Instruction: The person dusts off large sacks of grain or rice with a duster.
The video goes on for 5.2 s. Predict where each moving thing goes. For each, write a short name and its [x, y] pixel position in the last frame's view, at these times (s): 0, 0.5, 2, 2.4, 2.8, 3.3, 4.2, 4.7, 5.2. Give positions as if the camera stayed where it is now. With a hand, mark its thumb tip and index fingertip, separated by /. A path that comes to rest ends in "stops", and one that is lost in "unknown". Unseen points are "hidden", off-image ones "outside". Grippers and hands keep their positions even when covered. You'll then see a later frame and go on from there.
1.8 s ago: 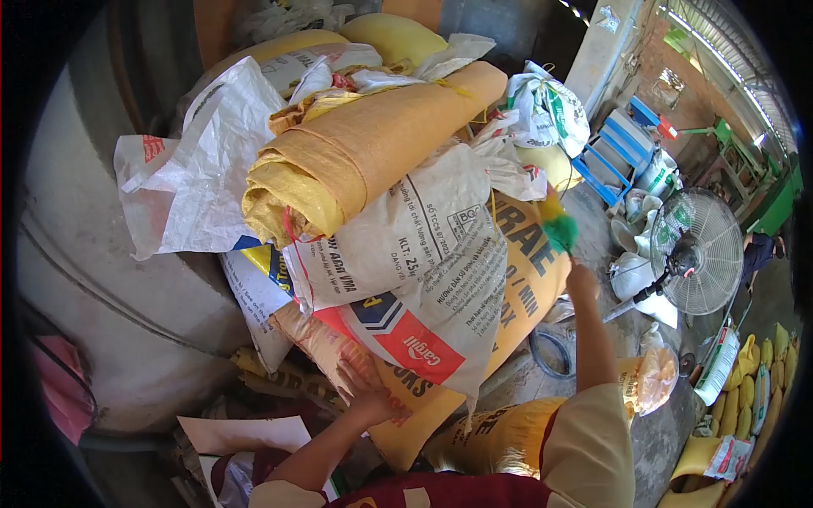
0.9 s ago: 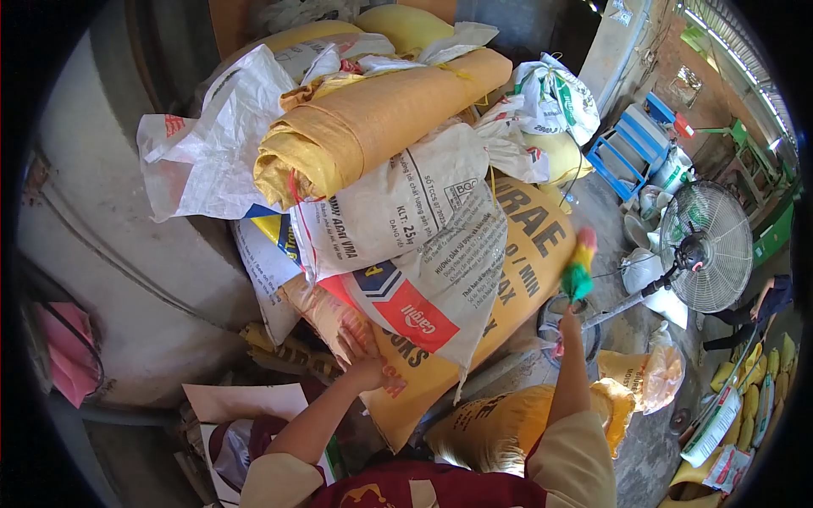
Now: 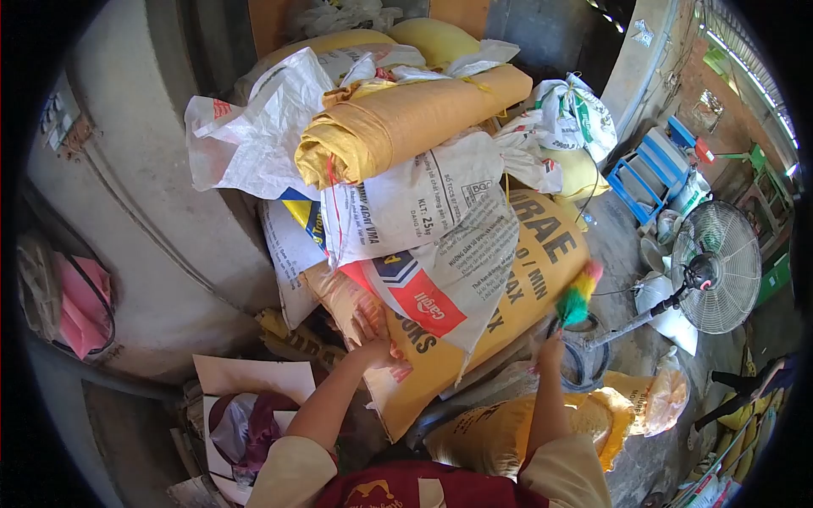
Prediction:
pink, yellow and green feather duster: [577, 297] [566, 291] [541, 338] [550, 321] [547, 315] [598, 323] [650, 477] [678, 473] [712, 443]
left hand: [409, 369]/[379, 311] [411, 369]/[380, 310] [407, 373]/[384, 319] [407, 375]/[394, 343] [412, 371]/[392, 330] [408, 372]/[382, 323] [645, 479]/[646, 473] [646, 488]/[645, 472] [695, 444]/[692, 433]
right hand: [550, 327]/[549, 337] [542, 348]/[541, 347] [515, 369]/[504, 380] [517, 369]/[508, 376] [514, 366]/[505, 372] [559, 381]/[544, 390] outside outside [702, 473]/[695, 479]

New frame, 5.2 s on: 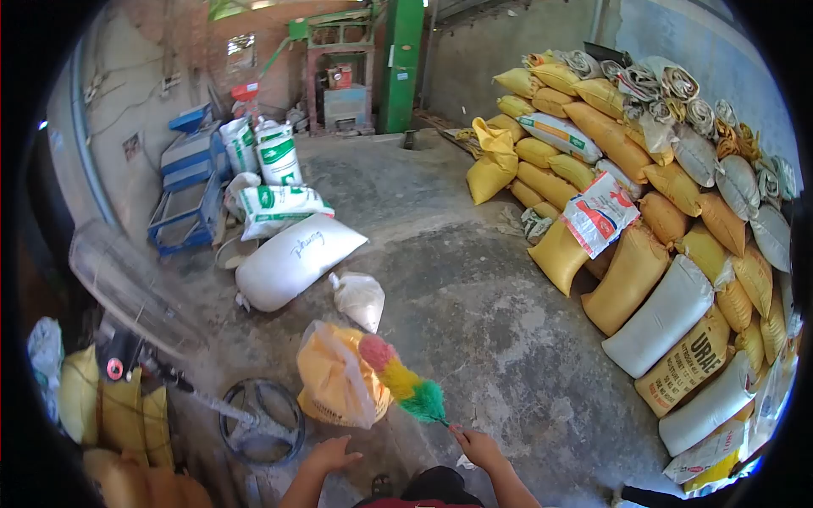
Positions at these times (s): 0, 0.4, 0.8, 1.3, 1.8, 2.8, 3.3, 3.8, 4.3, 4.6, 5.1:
pink, yellow and green feather duster: [409, 389] [474, 291] [481, 216] [510, 161] [565, 139] [528, 89] [500, 89] [497, 85] [497, 102] [495, 117] [442, 121]
left hand: [361, 456]/[347, 439] [417, 351]/[404, 346] [431, 269]/[416, 268] [445, 182]/[434, 181] [474, 158]/[465, 158] [465, 134]/[458, 137] [454, 121]/[447, 122] [456, 110]/[452, 111] [467, 119]/[467, 121] [468, 122]/[472, 125] [446, 122]/[453, 127]
right hand: [456, 436]/[463, 443] [509, 321]/[513, 336] [510, 241]/[511, 251] [523, 179]/[523, 185] [560, 155]/[559, 158] [529, 102]/[529, 105] [510, 97]/[510, 99] [503, 92]/[504, 95] [499, 107]/[500, 110] [481, 117]/[480, 121] [423, 118]/[420, 121]

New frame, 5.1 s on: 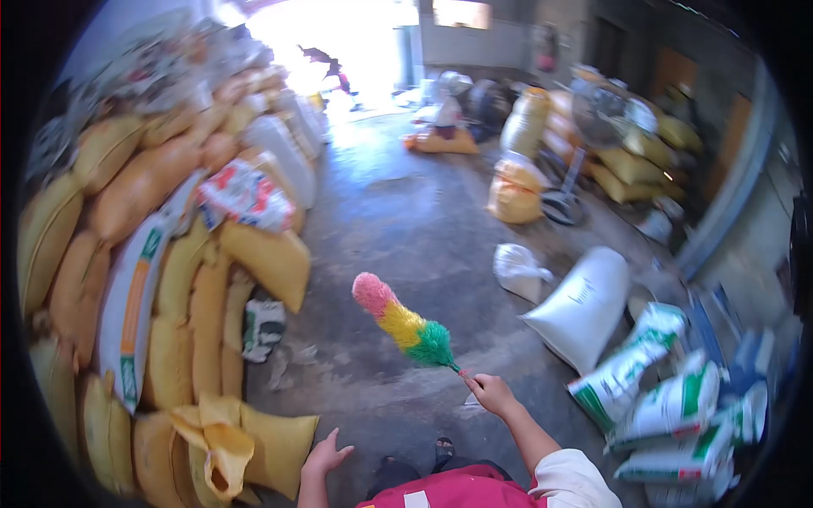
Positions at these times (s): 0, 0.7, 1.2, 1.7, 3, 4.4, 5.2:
pink, yellow and green feather duster: [415, 334] [620, 438] [686, 474] [713, 467] [735, 387] [731, 389] [720, 409]
left hand: [354, 450]/[335, 429] [500, 490]/[500, 461] [607, 496]/[605, 476] [668, 451]/[655, 442] [714, 415]/[707, 392] stops
right hand: [467, 381]/[474, 386] [607, 490]/[601, 495] outside [694, 501]/[697, 496] [733, 412]/[730, 410] [727, 419]/[725, 416] [717, 429]/[715, 426]

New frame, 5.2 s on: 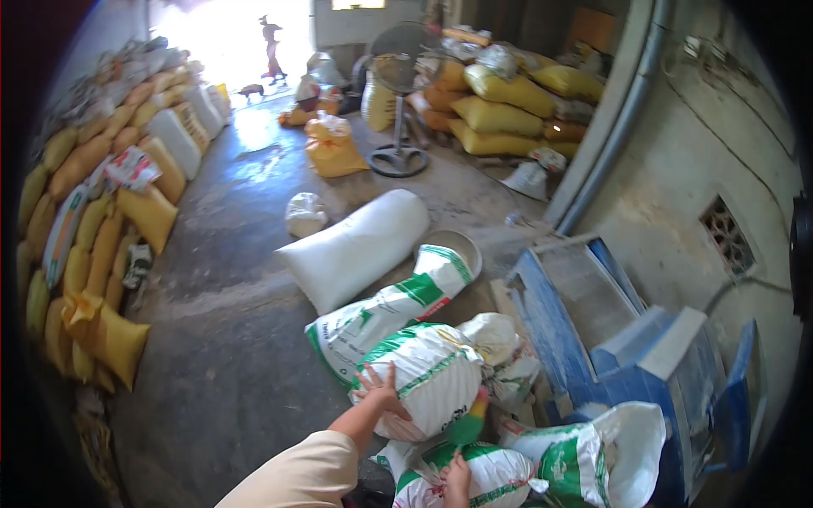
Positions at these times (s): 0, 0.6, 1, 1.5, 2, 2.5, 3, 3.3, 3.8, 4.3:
pink, yellow and green feather duster: [471, 419] [486, 399] [495, 402] [471, 401] [431, 373] [438, 329] [456, 304] [405, 336] [453, 318] [514, 351]
right hand: [453, 456]/[456, 448] [454, 462]/[462, 449] [455, 466]/[465, 453] [446, 460]/[455, 448] [455, 439]/[457, 423] [464, 391]/[463, 377] [472, 356]/[471, 344] [457, 368]/[457, 370] [491, 366]/[486, 358] [516, 404]/[516, 393]

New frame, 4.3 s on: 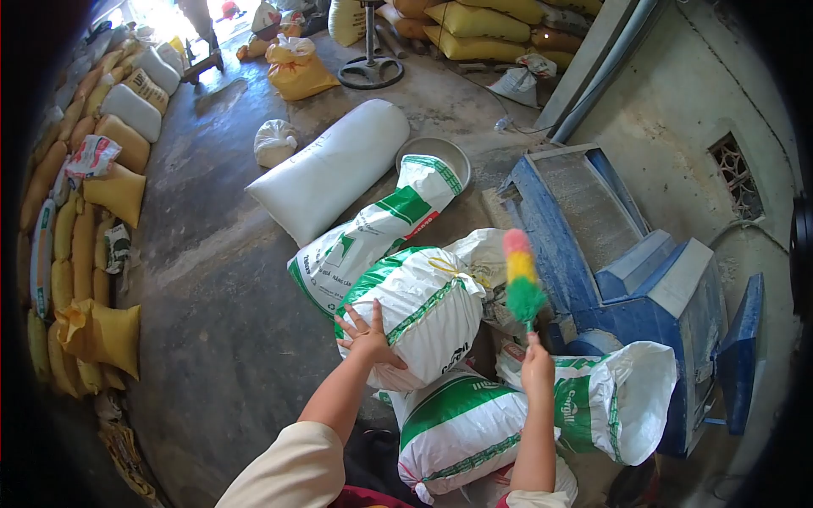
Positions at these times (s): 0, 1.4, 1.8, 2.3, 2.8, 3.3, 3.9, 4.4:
pink, yellow and green feather duster: [522, 281] [551, 364] [547, 452] [554, 503] outside [570, 507] outside outside
left hand: [406, 368]/[372, 302] [410, 374]/[374, 302] [406, 373]/[377, 304] [462, 434]/[477, 387] [487, 480]/[515, 426] [486, 481]/[517, 427] [482, 477]/[515, 424] [474, 471]/[511, 423]
right hand: [527, 348]/[527, 333] [533, 441]/[542, 426] outside/[528, 504] outside outside outside outside outside

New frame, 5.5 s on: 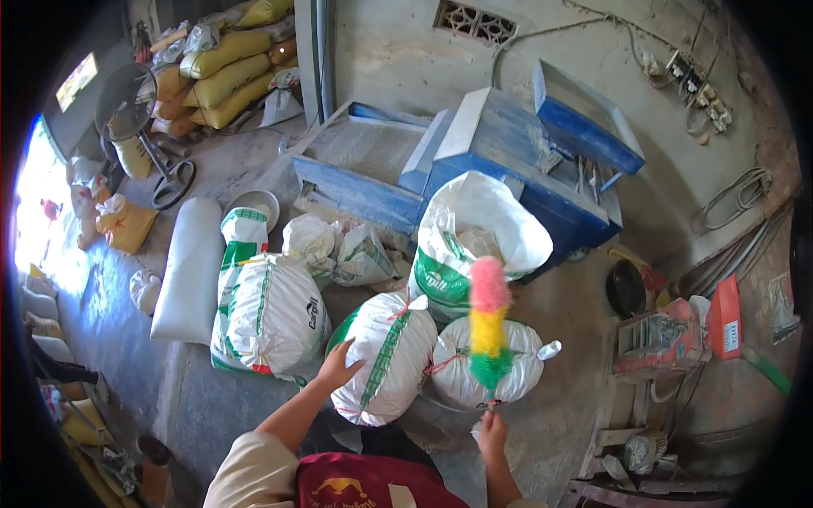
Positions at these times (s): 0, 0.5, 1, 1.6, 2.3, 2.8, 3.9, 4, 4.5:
pink, yellow and green feather duster: [489, 347] [274, 306] [220, 284] [145, 272] [137, 199] [157, 140] [246, 52] [256, 47] [299, 26]
left hand: [364, 365]/[353, 340] [223, 342]/[224, 341] [147, 356]/[144, 349] [92, 309]/[90, 298] [83, 216]/[83, 212] [126, 159]/[130, 156] [210, 60]/[211, 63] [214, 36]/[218, 37] outside
right hand: [486, 414]/[486, 418] [303, 373]/[313, 379] [224, 339]/[233, 349] [137, 311]/[144, 321] [130, 229]/[133, 235] [147, 156]/[147, 165] [241, 61]/[242, 64] [250, 55]/[251, 58] [292, 35]/[293, 38]

